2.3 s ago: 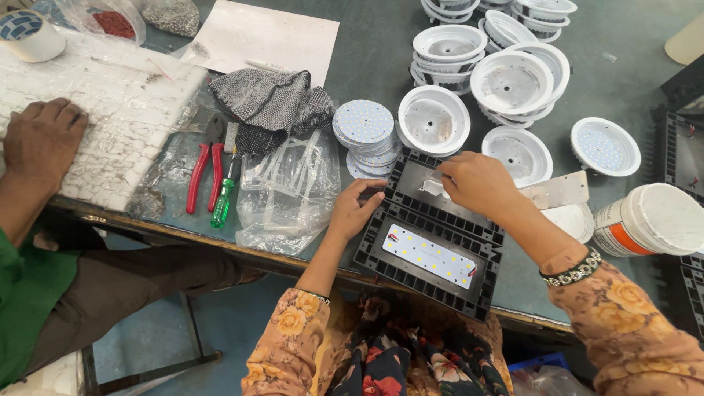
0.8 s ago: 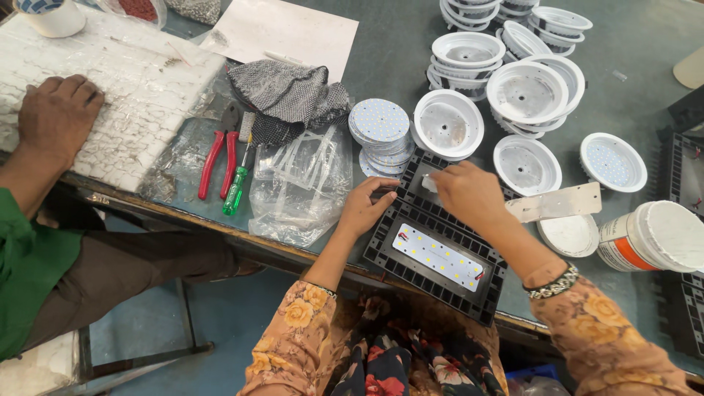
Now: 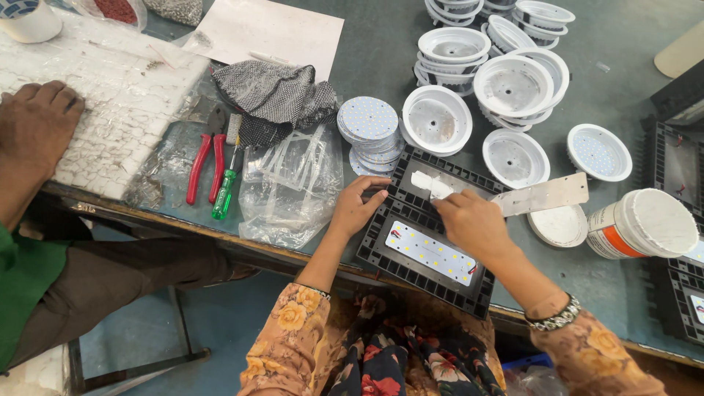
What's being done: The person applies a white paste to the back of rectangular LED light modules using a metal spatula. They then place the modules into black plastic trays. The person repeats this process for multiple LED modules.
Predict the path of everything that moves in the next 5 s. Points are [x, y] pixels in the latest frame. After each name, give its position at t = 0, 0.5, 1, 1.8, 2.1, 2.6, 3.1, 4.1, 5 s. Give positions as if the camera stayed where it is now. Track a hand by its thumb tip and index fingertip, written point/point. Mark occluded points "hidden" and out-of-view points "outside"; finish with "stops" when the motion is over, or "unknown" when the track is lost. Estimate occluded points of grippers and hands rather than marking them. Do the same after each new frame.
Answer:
flat metal spatula: [439, 199] [453, 204] [460, 188] [424, 171] [420, 174] [434, 176] [436, 180] [482, 201] [471, 195]
right hand: [446, 207]/[440, 200] [456, 216]/[451, 210] [467, 188]/[464, 184] [430, 173]/[425, 168] [427, 177]/[421, 172] [446, 175]/[437, 175] [457, 182]/[440, 184] [498, 210]/[484, 204] [479, 202]/[475, 191]

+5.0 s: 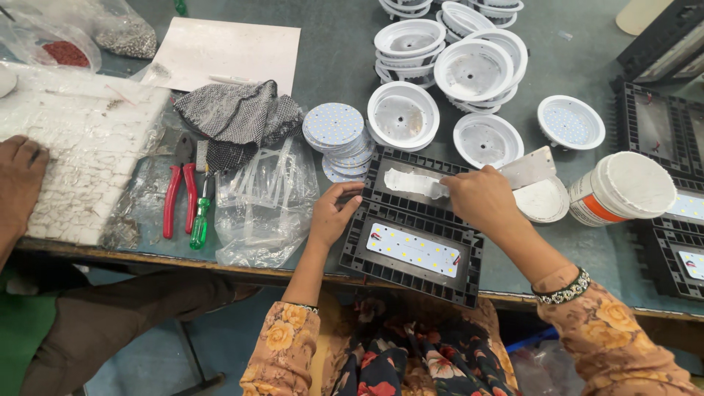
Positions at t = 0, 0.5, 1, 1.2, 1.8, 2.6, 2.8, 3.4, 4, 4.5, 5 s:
flat metal spatula: [442, 188] [441, 194] [450, 190] [437, 197] [447, 196] [646, 189] [646, 191] [573, 198] [439, 196] [436, 204] [436, 187]
right hand: [451, 194]/[445, 183] [455, 203]/[445, 197] [459, 194]/[452, 190] [456, 208]/[442, 201] [462, 205]/[451, 196] [653, 190]/[653, 179] [644, 191]/[645, 181] [590, 210]/[588, 195] [448, 210]/[440, 196] [442, 221]/[434, 212] [450, 193]/[441, 187]

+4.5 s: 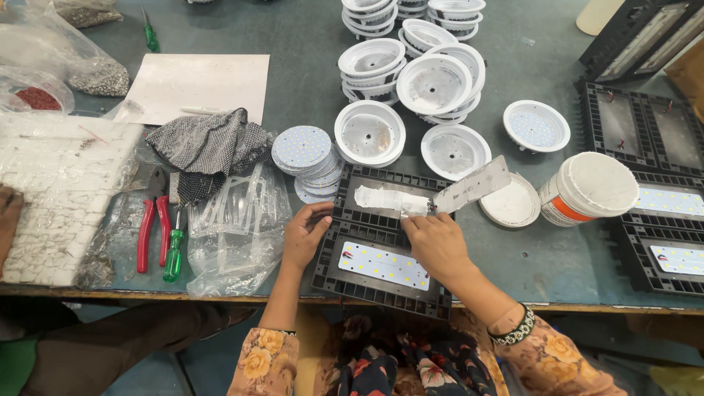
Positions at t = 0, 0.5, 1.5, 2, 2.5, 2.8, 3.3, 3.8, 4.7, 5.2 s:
flat metal spatula: [409, 216] [407, 199] [609, 230] [604, 238] [592, 239] [581, 239] [572, 250] [584, 259] [580, 257] [557, 252]
rectangular LED module: [472, 185] [472, 185] [489, 184] [406, 194] [396, 202] [396, 199] [398, 204] [397, 203] [401, 205] [408, 206]
left hand: [329, 219]/[330, 205] [328, 218]/[329, 205] [493, 210]/[504, 162] [381, 200]/[386, 164] [370, 210]/[370, 185] [418, 213]/[424, 193] [419, 220]/[422, 205] [417, 220]/[419, 205] [384, 198]/[390, 189] [304, 219]/[301, 208]
right hand: [417, 232]/[408, 224] [421, 204]/[412, 199] [635, 239]/[635, 230] [625, 248]/[625, 242] [615, 248]/[613, 239] [603, 245]/[600, 240] [593, 254]/[593, 250] [607, 264]/[606, 260] [599, 265]/[599, 264] [576, 258]/[578, 254]

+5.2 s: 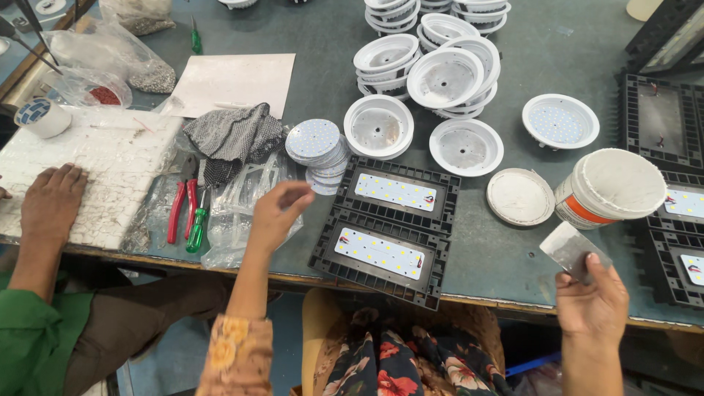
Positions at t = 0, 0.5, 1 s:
flat metal spatula: [573, 251] [538, 252] [544, 229]
left hand: [309, 198]/[308, 188] [305, 236]/[309, 236] [293, 233]/[306, 216]
right hand: [593, 259]/[596, 255] [559, 259]/[560, 254] [551, 234]/[559, 226]

